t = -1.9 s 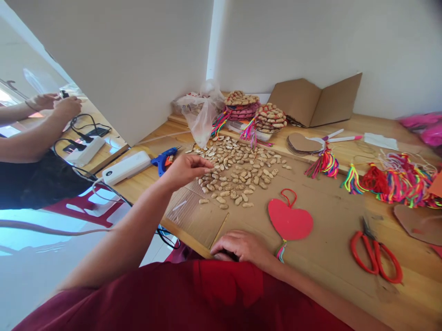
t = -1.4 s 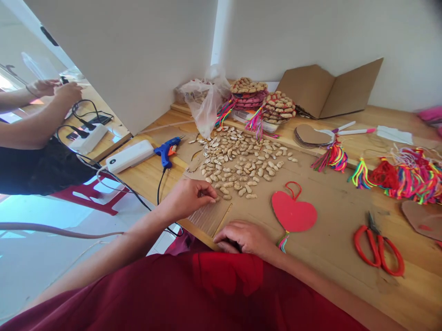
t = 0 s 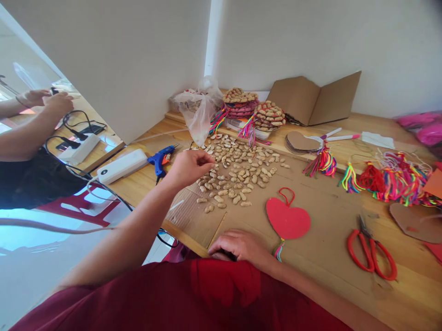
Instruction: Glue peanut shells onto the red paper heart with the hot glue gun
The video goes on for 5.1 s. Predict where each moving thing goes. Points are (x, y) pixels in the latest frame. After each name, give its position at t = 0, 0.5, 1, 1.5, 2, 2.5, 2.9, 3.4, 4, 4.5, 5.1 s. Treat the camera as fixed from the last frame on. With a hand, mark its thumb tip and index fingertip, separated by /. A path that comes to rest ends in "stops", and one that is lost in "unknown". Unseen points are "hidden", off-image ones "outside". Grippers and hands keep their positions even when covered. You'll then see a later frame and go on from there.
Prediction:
pale peanut shell half: (213, 165) (193, 196) stops
small peanut shell piece: hidden hidden hidden hidden hidden hidden (198, 174) (185, 185) (187, 181) stops
left hand: (213, 167)/(212, 166) (194, 192)/(191, 192) (208, 168)/(211, 169) (209, 168)/(210, 170) (209, 168)/(211, 171) (217, 171)/(221, 173) (201, 176)/(202, 174) (183, 180)/(186, 181) (188, 176)/(188, 175) (183, 163)/(194, 160) (213, 163)/(220, 163)

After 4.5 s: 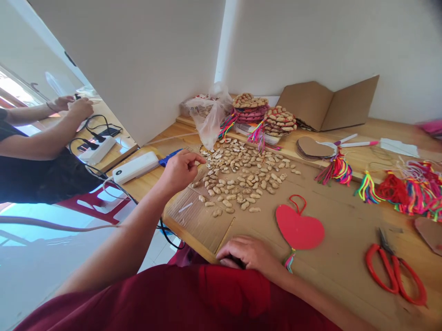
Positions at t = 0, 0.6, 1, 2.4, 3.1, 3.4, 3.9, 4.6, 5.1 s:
left hand: (193, 167)/(204, 163) (222, 166)/(229, 167) (224, 168)/(227, 169) (221, 171)/(228, 171) (233, 167)/(236, 170) (232, 164)/(237, 167) (236, 164)/(240, 166) (196, 155)/(199, 155) (229, 168)/(234, 169)

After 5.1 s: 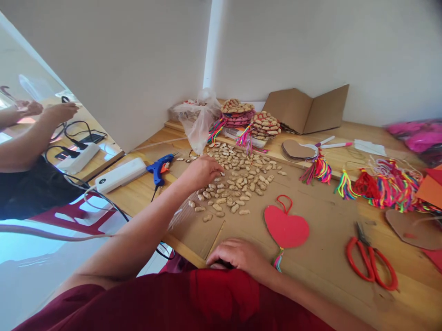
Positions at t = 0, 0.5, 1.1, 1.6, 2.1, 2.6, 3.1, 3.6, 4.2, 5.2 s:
left hand: (218, 171)/(223, 172) (224, 170)/(229, 171) (223, 173)/(229, 175) (221, 167)/(227, 168) (222, 173)/(231, 173) (223, 172)/(232, 171) (224, 172)/(228, 175) (220, 172)/(227, 174) (213, 167)/(219, 167) (201, 160)/(206, 160)

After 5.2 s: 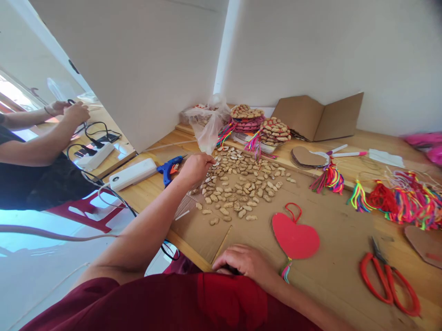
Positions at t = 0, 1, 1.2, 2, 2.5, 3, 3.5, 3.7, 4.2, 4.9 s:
left hand: (209, 164)/(214, 164) (221, 169)/(227, 170) (226, 176)/(232, 178) (228, 173)/(232, 174) (214, 156)/(219, 157) (216, 162)/(219, 163) (216, 162)/(219, 164) (215, 163)/(220, 165) (213, 158)/(219, 160) (218, 158)/(219, 158)

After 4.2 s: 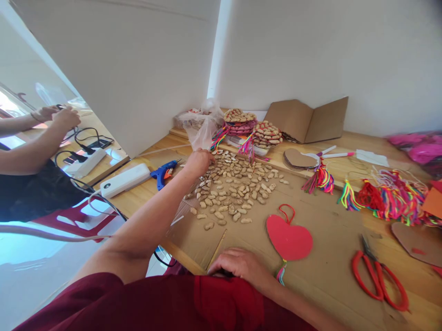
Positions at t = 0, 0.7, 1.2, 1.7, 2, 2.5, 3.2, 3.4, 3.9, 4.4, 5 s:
left hand: (208, 162)/(213, 163) (212, 162)/(213, 162) (210, 162)/(213, 161) (211, 162)/(214, 163) (211, 161)/(214, 161) (210, 161)/(214, 161) (217, 157)/(220, 156) (217, 158)/(219, 157) (214, 151)/(214, 152) (200, 179)/(206, 178) (202, 180)/(210, 181)
right hand: (212, 284)/(209, 278) (213, 284)/(209, 277) (212, 284)/(209, 277) (211, 283)/(208, 277) (212, 283)/(208, 276) (212, 281)/(208, 276) (212, 278)/(210, 275) (211, 279)/(209, 275) (213, 278)/(209, 273) (212, 275)/(210, 277) (211, 273)/(209, 277)

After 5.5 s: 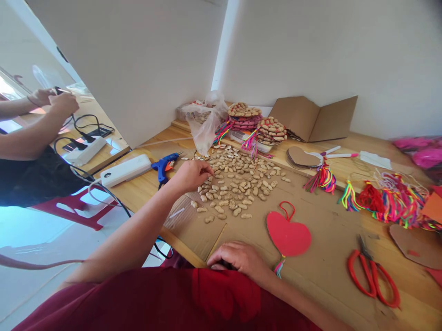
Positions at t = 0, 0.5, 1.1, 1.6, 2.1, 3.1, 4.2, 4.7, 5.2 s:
left hand: (207, 175)/(211, 175) (222, 177)/(229, 178) (221, 172)/(227, 174) (225, 176)/(227, 178) (200, 159)/(203, 160) (208, 174)/(210, 175) (196, 167)/(199, 162) (199, 164)/(198, 159) (197, 176)/(203, 175)

